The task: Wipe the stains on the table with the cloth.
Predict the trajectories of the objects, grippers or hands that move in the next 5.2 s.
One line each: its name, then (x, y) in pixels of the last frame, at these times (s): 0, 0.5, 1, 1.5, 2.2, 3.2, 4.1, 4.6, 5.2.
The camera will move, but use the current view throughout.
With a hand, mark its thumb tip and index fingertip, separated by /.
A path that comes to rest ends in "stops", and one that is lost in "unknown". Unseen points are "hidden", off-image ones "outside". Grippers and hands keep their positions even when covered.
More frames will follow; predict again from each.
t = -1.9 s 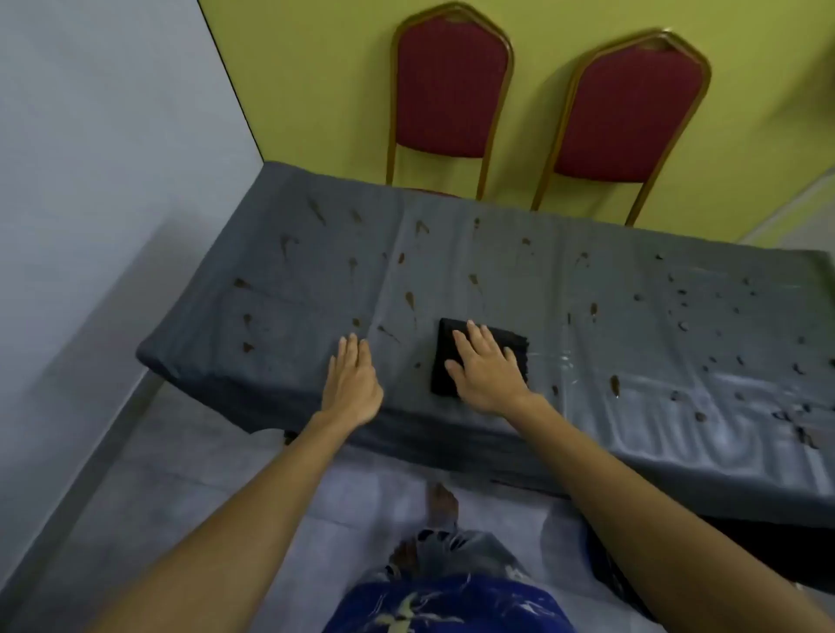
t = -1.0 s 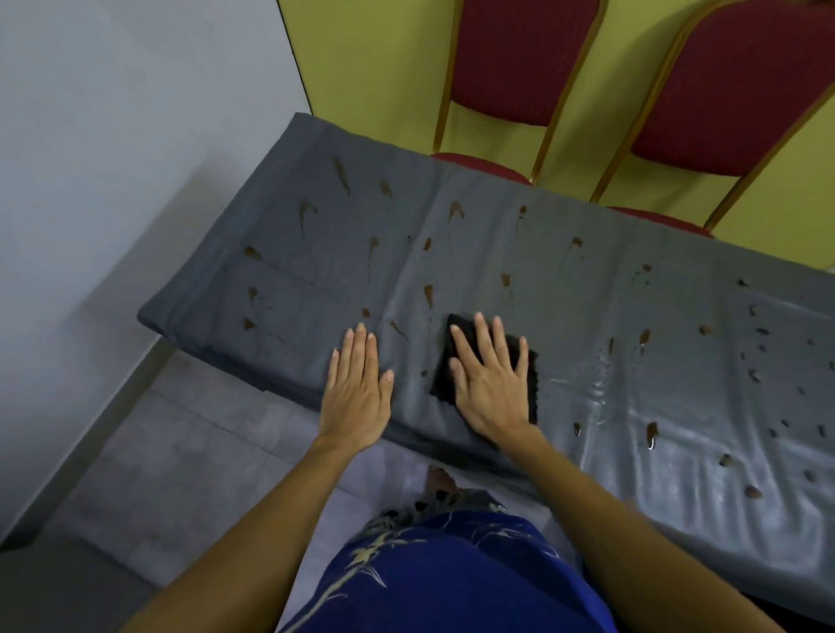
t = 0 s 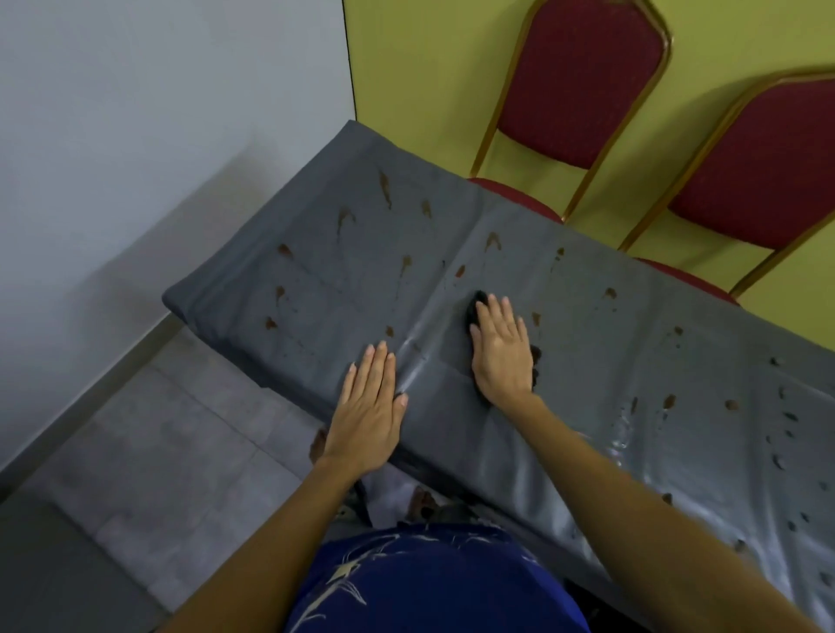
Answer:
black cloth: (498, 345) (492, 341) (474, 345) (529, 382) (419, 347) (388, 296) (262, 333) (234, 299) (216, 299)
left hand: (400, 392)/(386, 355) (393, 405)/(379, 367) (384, 425)/(369, 387) (385, 427)/(370, 387) (297, 388)/(274, 357) (265, 363)/(243, 333) (218, 323)/(219, 307) (204, 333)/(215, 313) (215, 347)/(216, 317)
right hand: (478, 327)/(486, 307) (470, 323)/(475, 303) (464, 343)/(468, 320) (520, 385)/(530, 363) (405, 356)/(412, 332) (385, 292)/(385, 276) (252, 352)/(240, 321) (223, 304)/(221, 290) (215, 302)/(207, 292)

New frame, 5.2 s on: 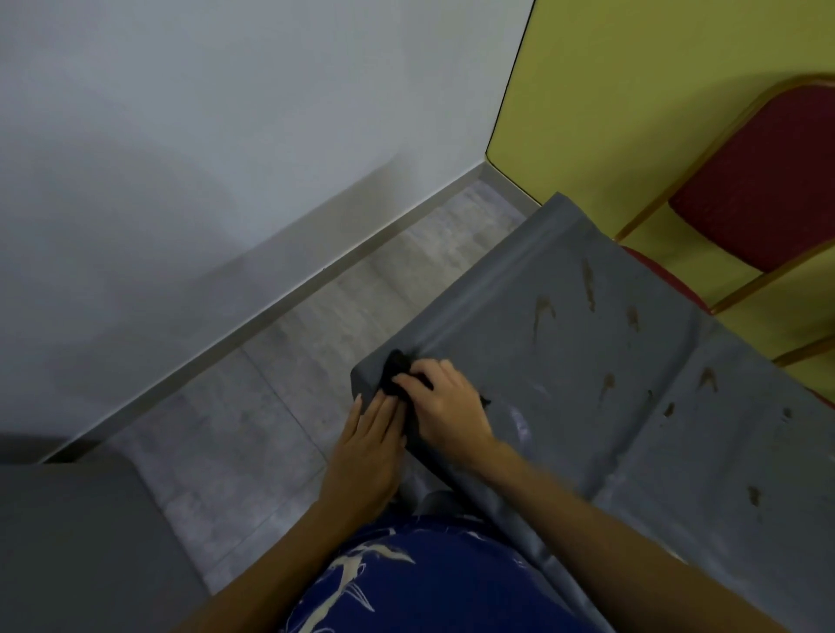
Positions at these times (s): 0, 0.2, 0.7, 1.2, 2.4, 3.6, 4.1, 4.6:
black cloth: (412, 389) (468, 346) (451, 365) (513, 372) (589, 325) (623, 267) (579, 236) (587, 250)
left hand: (399, 440)/(400, 400) (401, 436)/(399, 394) (405, 441)/(401, 397) (460, 405)/(454, 367) (500, 343)/(492, 311) (519, 315)/(516, 284) (531, 310)/(526, 281) (531, 312)/(525, 281)
right hand: (412, 393)/(403, 377) (477, 337)/(466, 320) (454, 384)/(450, 349) (484, 393)/(494, 363) (603, 321)/(611, 305) (639, 261)/(645, 251) (588, 227)/(594, 217) (595, 258)/(600, 235)

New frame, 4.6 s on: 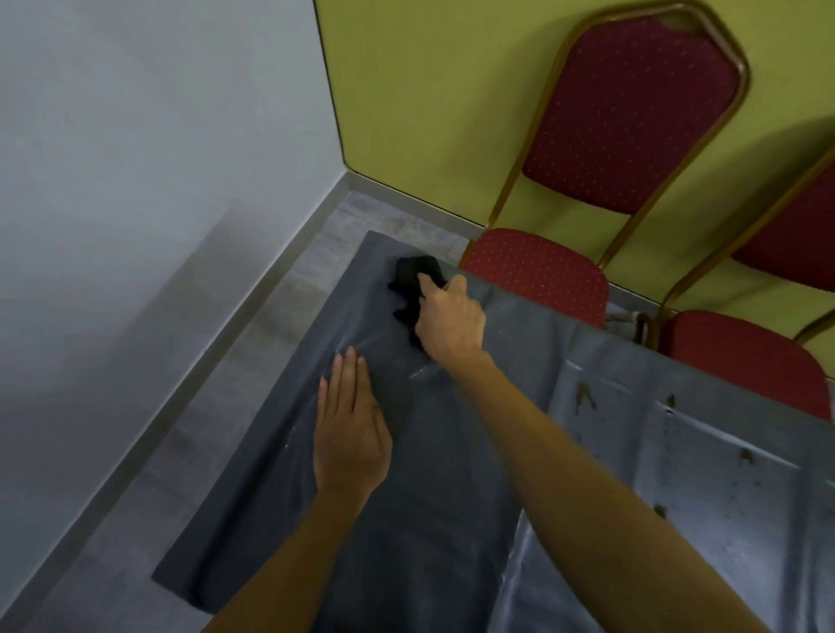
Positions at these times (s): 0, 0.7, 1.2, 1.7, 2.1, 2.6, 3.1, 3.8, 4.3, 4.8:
black cloth: (416, 295) (465, 357) (527, 365) (595, 385) (670, 450) (576, 488) (532, 555) (611, 624) (661, 604) (804, 592)
left hand: (367, 401)/(354, 361) (374, 399)/(354, 362) (489, 431)/(473, 382) (480, 433)/(471, 389) (480, 433)/(472, 388) (480, 434)/(471, 390) (480, 436)/(471, 389) (542, 551)/(536, 489) (595, 554)/(586, 497) (584, 548)/(579, 499)
right hand: (427, 302)/(426, 272) (479, 384)/(480, 342) (513, 397)/(511, 354) (592, 399)/(597, 377) (680, 472)/(692, 440) (576, 533)/(590, 486) (506, 575)/(520, 537) outside (616, 614)/(639, 580) (794, 610)/(810, 587)

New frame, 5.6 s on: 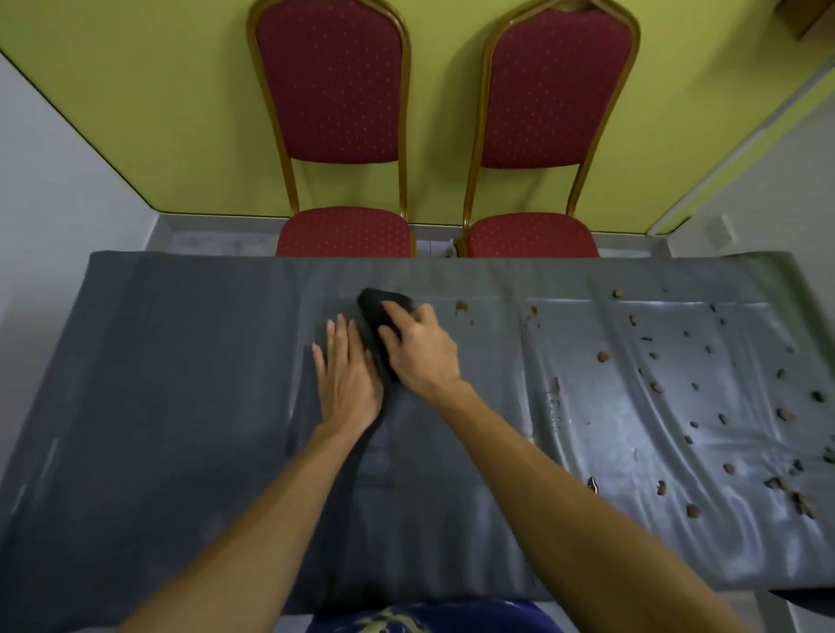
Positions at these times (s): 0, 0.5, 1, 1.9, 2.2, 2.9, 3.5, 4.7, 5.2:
black cloth: (385, 326) (489, 289) (484, 287) (614, 352) (501, 387) (551, 433) (552, 489) (694, 522) (679, 520)
left hand: (364, 353)/(346, 323) (361, 356)/(343, 329) (410, 346)/(398, 316) (444, 376)/(432, 341) (444, 375)/(433, 339) (470, 421)/(460, 383) (469, 421)/(461, 383) (606, 504)/(581, 460) (609, 505)/(582, 459)
right hand: (386, 325)/(390, 300) (496, 281)/(497, 260) (480, 294)/(486, 269) (619, 346)/(626, 335) (492, 394)/(502, 365) (548, 445)/(554, 414) (547, 514)/(553, 480) (702, 525)/(699, 491) (658, 540)/(662, 499)

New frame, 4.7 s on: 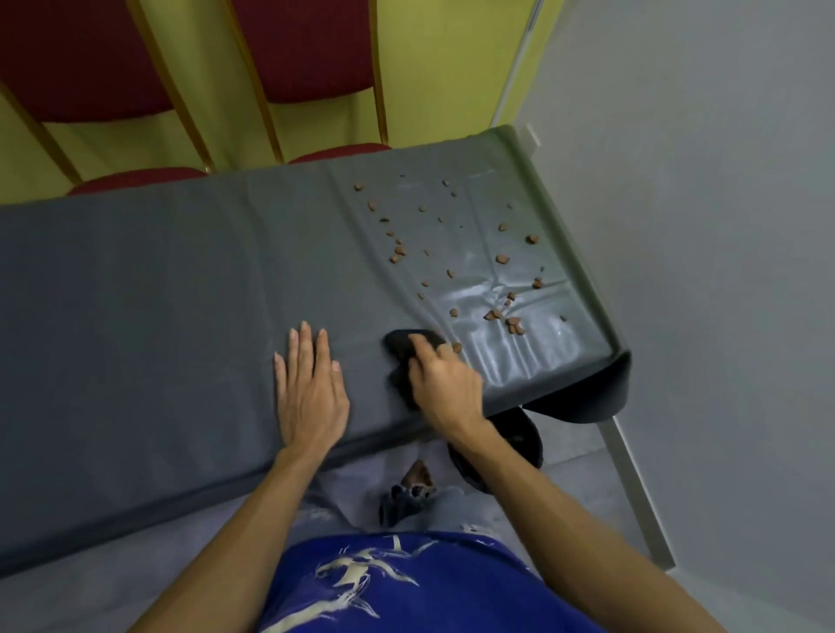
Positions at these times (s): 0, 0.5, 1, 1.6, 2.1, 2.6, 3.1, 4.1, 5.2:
black cloth: (412, 360) (398, 361) (384, 324) (431, 288) (410, 264) (387, 254) (345, 229) (337, 190) (449, 186)
brown crumbs: (463, 265) (463, 265) (463, 265) (462, 262) (474, 265) (476, 268) (474, 261) (480, 258) (496, 292)
left hand: (330, 365)/(315, 336) (331, 364)/(315, 334) (324, 350)/(307, 322) (305, 305)/(287, 280) (303, 305)/(287, 279) (305, 250)/(280, 230) stops
right hand: (416, 360)/(417, 333) (378, 382)/(383, 348) (379, 328)/(386, 305) (421, 297)/(439, 291) (406, 256)/(415, 240) (385, 255)/(385, 234) (336, 230)/(339, 212) (336, 189)/(341, 172) (459, 168)/(482, 175)

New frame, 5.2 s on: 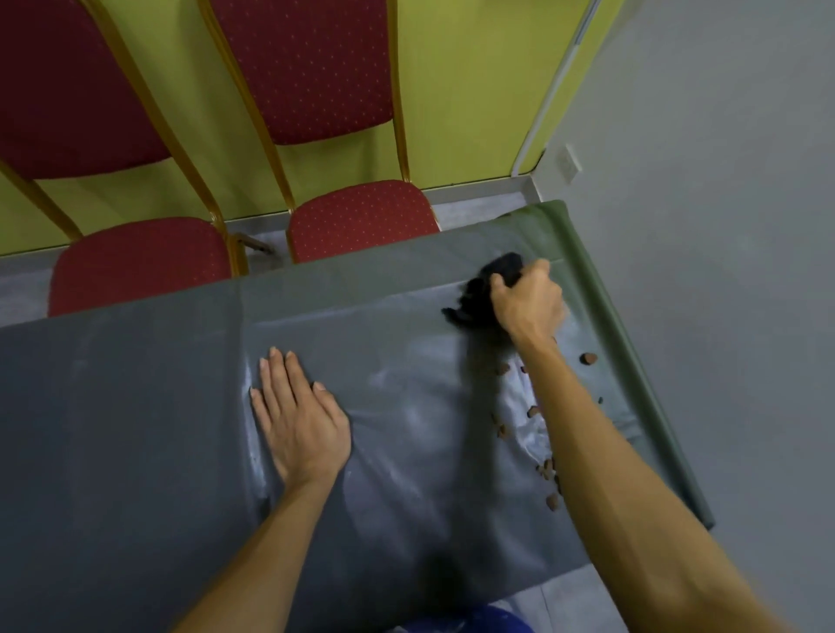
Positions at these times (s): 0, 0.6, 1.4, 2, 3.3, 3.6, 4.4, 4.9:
black cloth: (485, 294) (448, 297) (564, 249) (576, 282) (492, 343) (528, 436) (600, 381) (645, 415)
brown crumbs: (539, 411) (546, 401) (539, 412) (543, 417) (552, 452) (566, 483) (563, 477) (565, 484)
left hand: (313, 387)/(284, 359) (420, 346)/(395, 314) (424, 349)/(398, 317) (423, 350)/(398, 317) (423, 353)/(398, 321) (423, 353)/(400, 322) (486, 394)/(479, 356) (496, 398)/(493, 355)
right hand: (499, 275)/(527, 281) (452, 283)/(480, 277) (570, 263)/(567, 239) (609, 304)/(582, 278) (530, 354)/(497, 332) (569, 447)/(530, 440) (644, 410)/(611, 373) (667, 450)/(660, 412)

